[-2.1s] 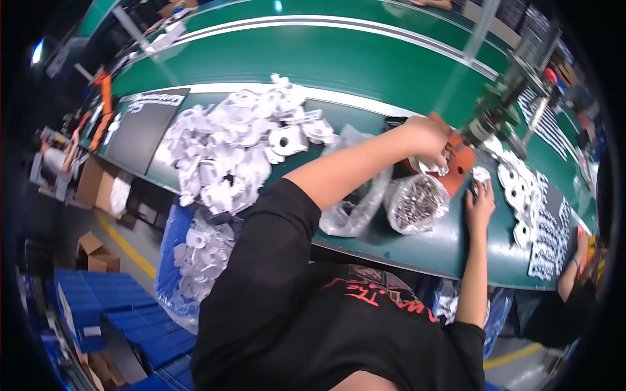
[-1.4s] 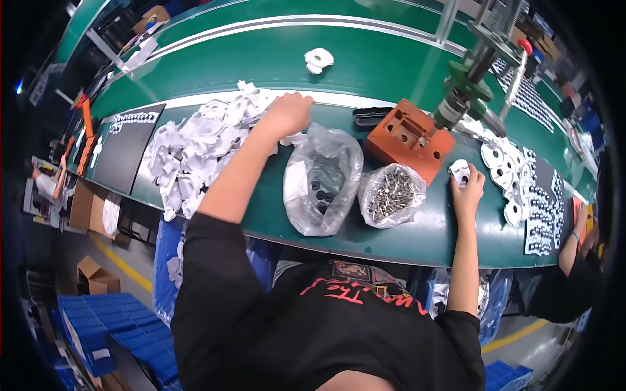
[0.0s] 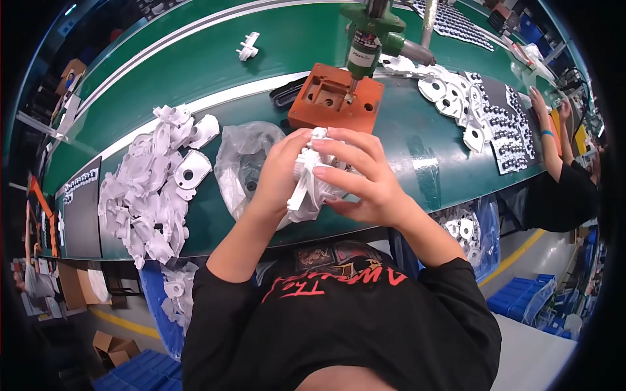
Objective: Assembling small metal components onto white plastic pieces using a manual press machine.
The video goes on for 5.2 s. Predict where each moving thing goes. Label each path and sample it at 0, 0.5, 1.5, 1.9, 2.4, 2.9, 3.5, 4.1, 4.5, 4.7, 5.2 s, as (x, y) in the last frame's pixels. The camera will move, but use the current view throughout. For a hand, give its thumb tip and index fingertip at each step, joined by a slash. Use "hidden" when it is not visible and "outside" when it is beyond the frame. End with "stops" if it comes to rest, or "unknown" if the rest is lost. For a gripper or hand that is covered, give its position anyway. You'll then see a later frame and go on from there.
white oblong plastic plate: (301, 181) (287, 191) (313, 190) (292, 113) (335, 92) (336, 92) (340, 99) (332, 95) stops
white round plastic cover: (317, 176) (306, 190) (322, 205) (298, 122) hidden hidden hidden hidden hidden hidden hidden
small metal pin: hidden hidden hidden hidden hidden hidden hidden (341, 159) (342, 155) (342, 154) (382, 137)
left hand: (299, 132)/(320, 128) (332, 152)/(328, 135) (294, 167)/(304, 168) (279, 135)/(273, 128) (317, 97)/(320, 94) (327, 107)/(325, 101) (334, 107)/(331, 92) (260, 158)/(257, 149) (266, 200)/(262, 189) (266, 195)/(262, 187) (255, 142)/(251, 137)
right hand: (332, 195)/(317, 169) (334, 214)/(306, 190) (320, 224)/(306, 144) (341, 160)/(353, 107) (341, 167)/(341, 157) (343, 167)/(344, 159) (341, 168)/(343, 159) (346, 166)/(346, 157) (346, 160)/(346, 152) (346, 160)/(347, 152) (385, 142)/(384, 134)

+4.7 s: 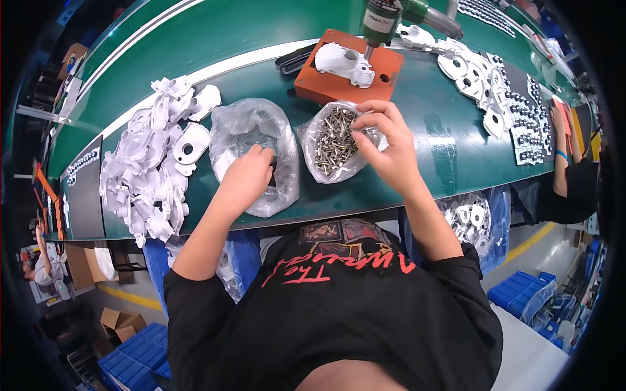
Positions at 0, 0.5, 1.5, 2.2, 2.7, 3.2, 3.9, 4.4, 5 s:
white oblong plastic plate: (343, 64) (343, 64) (343, 64) (349, 61) (349, 55) (348, 57) (346, 56) (360, 58) outside
metal press lever: (453, 9) (453, 9) (453, 9) (453, 9) (453, 9) outside (446, 78) outside outside
small black cap: hidden (264, 118) (361, 70) (362, 69) (362, 69) (362, 69) (362, 69) (368, 64) hidden
small metal pin: (353, 128) (399, 112) (391, 76) (362, 65) (358, 70) (363, 68) hidden hidden hidden
left hand: (270, 169)/(267, 161) (258, 113)/(253, 108) (363, 57)/(367, 54) (332, 73)/(335, 65) (347, 91)/(354, 73) (349, 88)/(347, 66) (347, 88)/(342, 74) (350, 74)/(348, 53) (295, 21)/(286, 18)
right hand: (358, 135)/(359, 126) (402, 118)/(401, 109) (393, 79)/(392, 76) (363, 65)/(367, 61) (363, 85)/(363, 69) outside (351, 220)/(369, 185) outside (404, 47)/(410, 40)

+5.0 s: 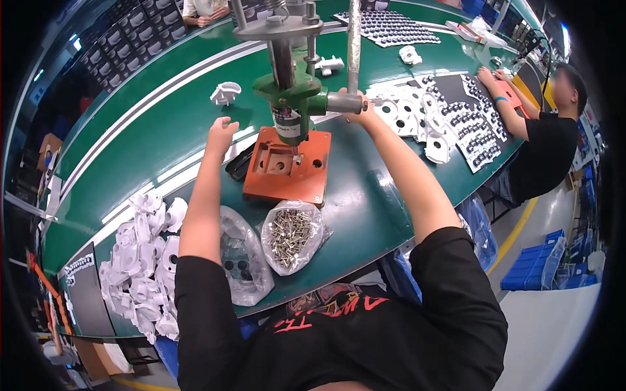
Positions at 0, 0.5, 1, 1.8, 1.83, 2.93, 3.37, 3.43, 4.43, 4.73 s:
white oblong plastic plate: hidden hidden (183, 247) (264, 232) (264, 233) (246, 235) (271, 241) (276, 227) (290, 156) (288, 157)
white round plastic cover: hidden (388, 95) (377, 126) (304, 229) (300, 230) (279, 242) (291, 240) (294, 234) hidden hidden
left hand: (235, 118)/(228, 115) (188, 221)/(180, 205) (175, 247)/(164, 239) (236, 219)/(254, 219) (237, 220)/(257, 218) (243, 231)/(249, 213) (262, 240)/(266, 222) (262, 240)/(264, 221) (271, 160)/(274, 153) (279, 165)/(279, 158)
right hand: (337, 109)/(341, 100) (369, 116)/(384, 103) (371, 111)/(382, 106) (300, 246)/(300, 193) (295, 251)/(297, 192) (284, 261)/(280, 216) (281, 264)/(282, 219) (288, 251)/(290, 203) (294, 237)/(286, 230) (293, 237)/(284, 229)

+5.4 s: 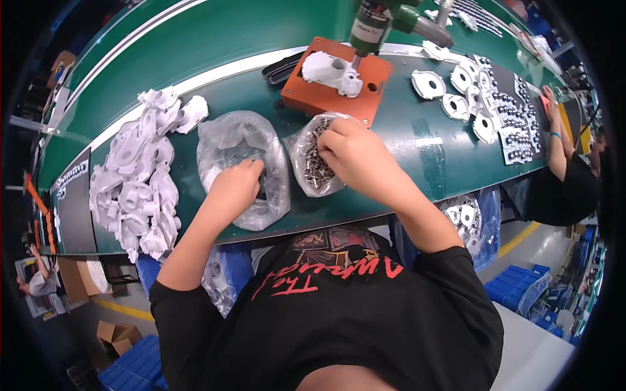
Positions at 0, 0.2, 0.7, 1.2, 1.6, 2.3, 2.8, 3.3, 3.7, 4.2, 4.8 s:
small black cap: hidden hidden hidden (346, 55) (354, 76) stops
small metal pin: hidden hidden hidden hidden hidden hidden hidden (331, 141) (371, 87) (363, 65) (352, 73)
left hand: (255, 179)/(253, 173) (258, 178)/(258, 174) (254, 112)/(258, 114) (340, 47)/(334, 47) (354, 65)/(353, 65) (348, 66)/(349, 57) (335, 95)/(333, 70) (335, 94)/(328, 67) (335, 95)/(329, 67) (335, 95)/(330, 75) (336, 95)/(331, 74)
right hand: (326, 153)/(327, 145) (322, 152)/(324, 146) (322, 154)/(321, 147) (322, 155)/(320, 146) (327, 162)/(329, 152) (329, 158)/(331, 150) (329, 155)/(331, 148) (336, 147)/(336, 135) (377, 86)/(366, 79) (369, 65)/(367, 61) (353, 72)/(359, 68)

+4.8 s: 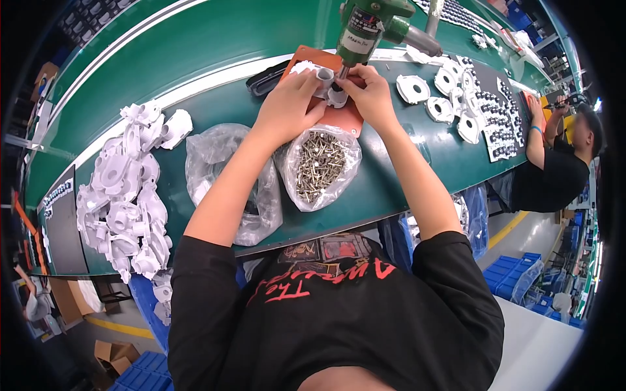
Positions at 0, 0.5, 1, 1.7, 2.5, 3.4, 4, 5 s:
white oblong plastic plate: (321, 82) (322, 82) (321, 83) (318, 82) (328, 86) (304, 62) (328, 17) (328, 17)
white oblong plastic plate: (176, 129) (176, 129) (176, 129) (176, 129) (176, 129) (176, 129) (176, 129) (312, 185)
white round plastic cover: (413, 89) (413, 89) (413, 89) (413, 89) (413, 89) (409, 88) (416, 116) (347, 159)
metal press lever: (434, 17) (434, 17) (434, 17) (448, 2) (457, 66) (443, 22) stops
small black cap: (337, 86) (337, 86) (337, 86) (337, 86) (337, 86) (301, 53) hidden hidden
left hand: (322, 104)/(316, 83) (322, 104)/(316, 84) (323, 105)/(317, 83) (320, 101)/(317, 93) (322, 87)/(315, 73) (293, 64)/(291, 44) (185, 99)/(178, 85) (305, 137)/(334, 136)
right hand: (338, 80)/(344, 76) (338, 79)/(340, 75) (344, 94)/(339, 81) unknown

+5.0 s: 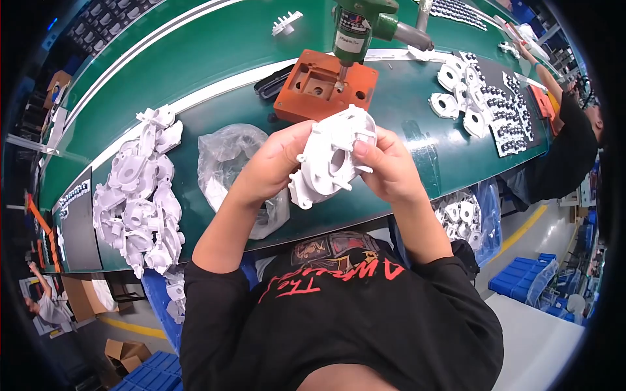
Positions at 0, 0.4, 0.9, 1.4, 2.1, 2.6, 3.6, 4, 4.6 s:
white oblong plastic plate: (311, 176) (296, 98) (280, 89) (327, 79) (327, 80) (320, 74) (320, 74) (320, 74) (323, 67)
white round plastic cover: (341, 150) (329, 102) (310, 110) (331, 91) hidden hidden hidden hidden hidden
small black cap: hidden hidden hidden hidden hidden hidden (335, 53) (339, 75) (340, 72)
small metal pin: hidden hidden hidden hidden (340, 155) (344, 140) (387, 124) (391, 119) (342, 65)
left hand: (302, 131)/(333, 131) (267, 132)/(284, 105) (280, 117)/(277, 104) (312, 91)/(318, 87) (320, 89)/(321, 82) (258, 207)/(255, 193) (333, 51)/(331, 48) (333, 70)/(337, 63) (322, 82)/(323, 72)
right hand: (353, 145)/(330, 120) (342, 111)/(333, 89) (321, 132)/(327, 111) (344, 166)/(346, 157) (344, 157)/(347, 153) (349, 143)/(347, 136) (391, 129)/(390, 122) (395, 122)/(394, 116) (345, 64)/(349, 62)

